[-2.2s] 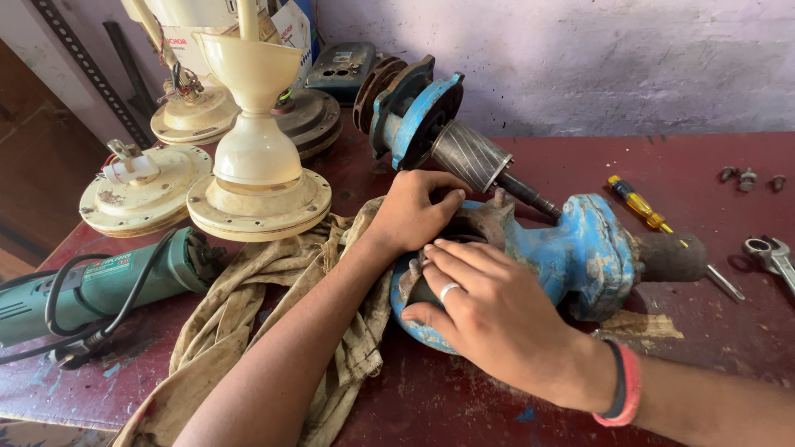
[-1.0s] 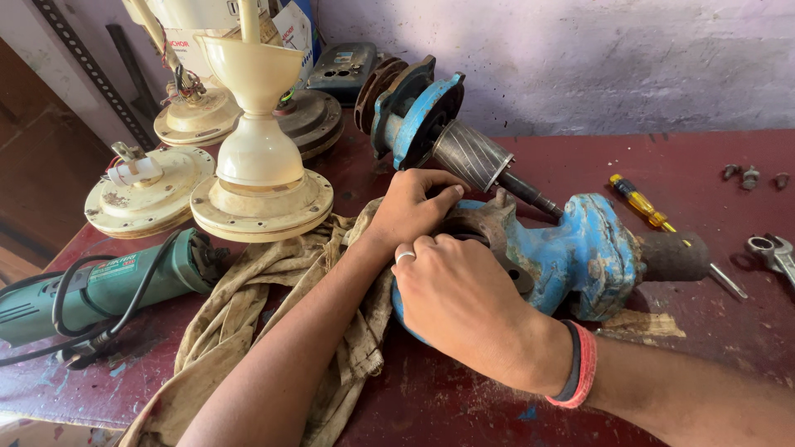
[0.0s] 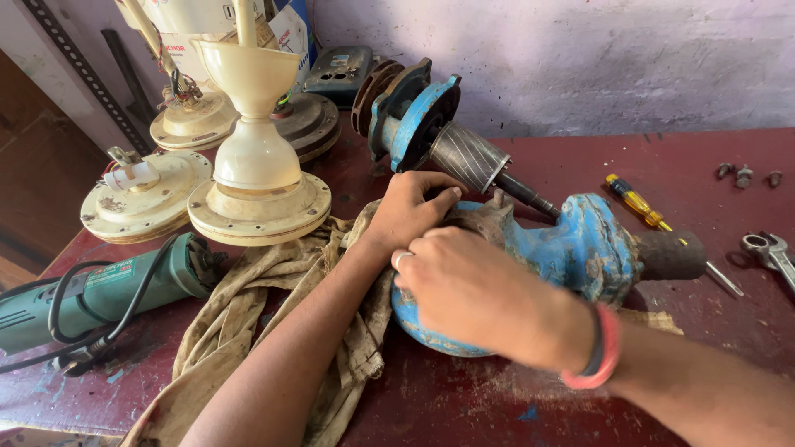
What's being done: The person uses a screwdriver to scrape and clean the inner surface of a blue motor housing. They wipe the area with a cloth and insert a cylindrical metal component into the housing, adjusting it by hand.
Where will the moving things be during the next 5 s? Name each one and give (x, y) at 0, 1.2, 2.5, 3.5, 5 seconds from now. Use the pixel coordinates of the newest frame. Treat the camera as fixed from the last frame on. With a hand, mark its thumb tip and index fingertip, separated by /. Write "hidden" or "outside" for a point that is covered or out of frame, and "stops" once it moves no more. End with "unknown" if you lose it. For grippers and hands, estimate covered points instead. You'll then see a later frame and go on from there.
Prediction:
small green sandpaper piece: hidden (512, 216) (480, 259) hidden hidden
left hand: (455, 192)/(460, 187) (458, 192)/(461, 187) (476, 250)/(498, 228) (503, 203)/(486, 193) (520, 193)/(486, 194)
right hand: (412, 278)/(414, 278) (517, 231)/(523, 205) (470, 309)/(501, 238) (468, 332)/(476, 321) (465, 335)/(471, 328)

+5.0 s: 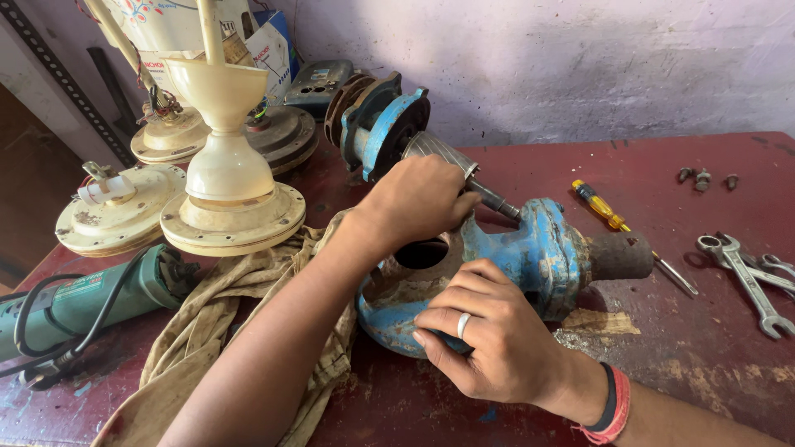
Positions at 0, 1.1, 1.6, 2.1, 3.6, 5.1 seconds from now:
yellow-handled screwdriver: (626, 230) (626, 230) (626, 230) (626, 230) (626, 230) (604, 92)
left hand: (477, 200)/(445, 201) (474, 199)/(445, 201) (467, 208)/(452, 204) (460, 210)/(457, 202) (475, 198)/(449, 202) (388, 165)/(410, 188)
right hand: (415, 339)/(421, 332) (417, 340)/(420, 332) (417, 341)/(420, 333) (417, 341)/(420, 333) (638, 228)/(637, 221) (566, 127)/(570, 113)

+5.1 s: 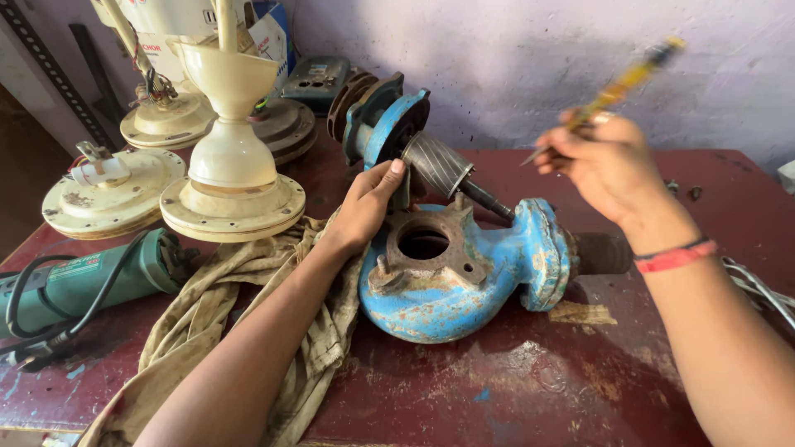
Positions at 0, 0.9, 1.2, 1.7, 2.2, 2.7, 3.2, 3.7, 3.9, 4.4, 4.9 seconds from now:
yellow-handled screwdriver: (599, 104) (488, 116) (484, 118) (484, 123) (477, 129) (490, 122) (491, 121) (492, 123) (509, 133) (551, 182) (548, 209)
left hand: (396, 162)/(415, 185) (401, 161)/(413, 191) (404, 161)/(414, 191) (406, 160)/(417, 192) (407, 163)/(415, 191) (410, 167)/(415, 193) (413, 167)/(418, 195) (416, 168)/(417, 194) (417, 168)/(415, 194) (396, 156)/(411, 185) (395, 155)/(410, 187)
right hand: (563, 135)/(567, 122) (468, 161)/(471, 152) (467, 164)/(468, 156) (469, 164)/(472, 158) (466, 168)/(467, 160) (468, 166)/(471, 160) (470, 166)/(475, 158) (466, 175)/(481, 158) (468, 187)/(489, 170) (481, 216)/(479, 211) (479, 219)/(485, 220)

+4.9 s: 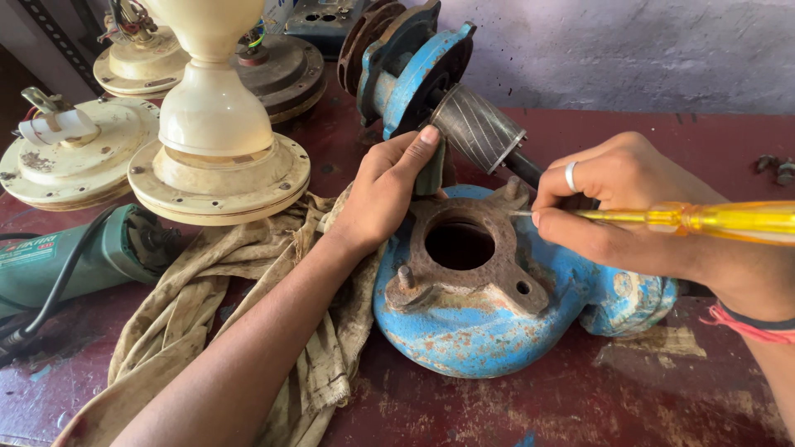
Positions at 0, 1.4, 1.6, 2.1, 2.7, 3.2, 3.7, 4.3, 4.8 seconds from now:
yellow-handled screwdriver: (651, 217) (659, 232) (647, 238) (642, 219) (629, 232) (625, 216) (624, 200) (624, 203) (634, 187)
right hand: (544, 225)/(551, 225) (532, 227)/(540, 226) (535, 227)/(543, 225) (539, 216)/(543, 213) (522, 214)/(552, 224) (531, 203)/(571, 230) (525, 198)/(562, 221) (524, 196)/(569, 215) (529, 203)/(569, 213)

